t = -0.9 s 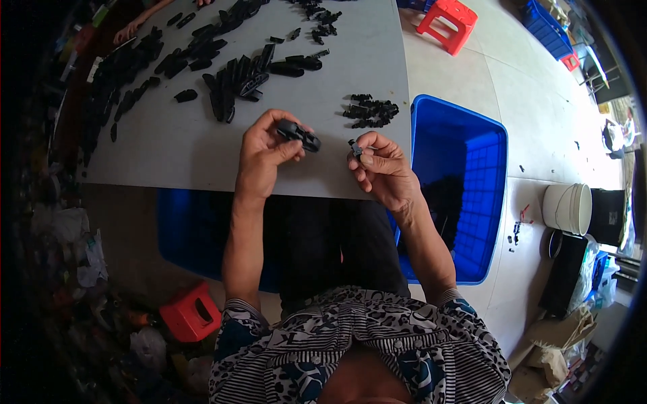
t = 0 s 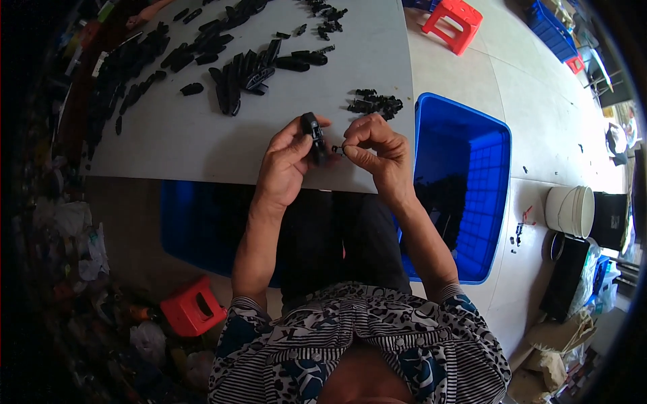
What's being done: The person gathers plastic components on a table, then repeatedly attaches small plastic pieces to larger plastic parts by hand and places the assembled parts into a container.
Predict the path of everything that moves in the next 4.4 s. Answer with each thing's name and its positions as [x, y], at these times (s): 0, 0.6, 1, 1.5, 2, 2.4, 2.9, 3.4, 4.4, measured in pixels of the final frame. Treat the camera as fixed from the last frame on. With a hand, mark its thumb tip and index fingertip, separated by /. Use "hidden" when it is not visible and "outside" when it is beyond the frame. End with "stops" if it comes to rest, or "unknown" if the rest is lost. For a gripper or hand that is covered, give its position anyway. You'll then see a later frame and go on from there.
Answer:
long black plastic shell: [314, 137] [319, 152] [312, 163] [318, 154] [320, 153] [320, 161] [307, 176] hidden hidden
small black plastic clip: [339, 149] [336, 154] [323, 160] [323, 152] hidden hidden hidden hidden hidden
long black plastic shell: [260, 78] [260, 78] [260, 78] [260, 78] [260, 78] [260, 78] [260, 78] [260, 78] [309, 130]
left hand: [316, 134]/[323, 126] [327, 146]/[331, 148] [319, 162]/[315, 158] [315, 161]/[312, 153] [323, 165]/[316, 155] [317, 169]/[311, 161] [296, 180]/[292, 176] [232, 151]/[228, 142] [304, 141]/[302, 125]
right hand: [343, 152]/[349, 149] [340, 154]/[342, 149] [329, 166]/[332, 155] [326, 168]/[327, 149] [331, 162]/[338, 155] [326, 171]/[331, 158] [316, 176]/[323, 169] [355, 135]/[352, 128] [343, 152]/[346, 145]

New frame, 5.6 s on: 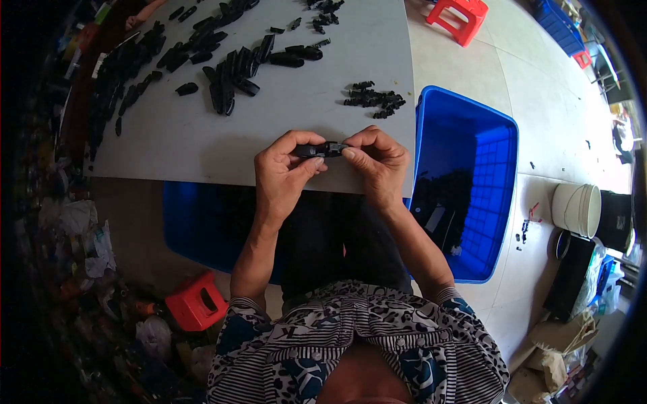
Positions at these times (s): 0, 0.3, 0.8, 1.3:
left hand: [319, 159]/[320, 140] [321, 158]/[321, 144] [315, 169]/[316, 164] [246, 205]/[249, 199]
right hand: [343, 151]/[349, 147] [335, 159]/[342, 154] [329, 174]/[333, 159] [358, 109]/[359, 103]

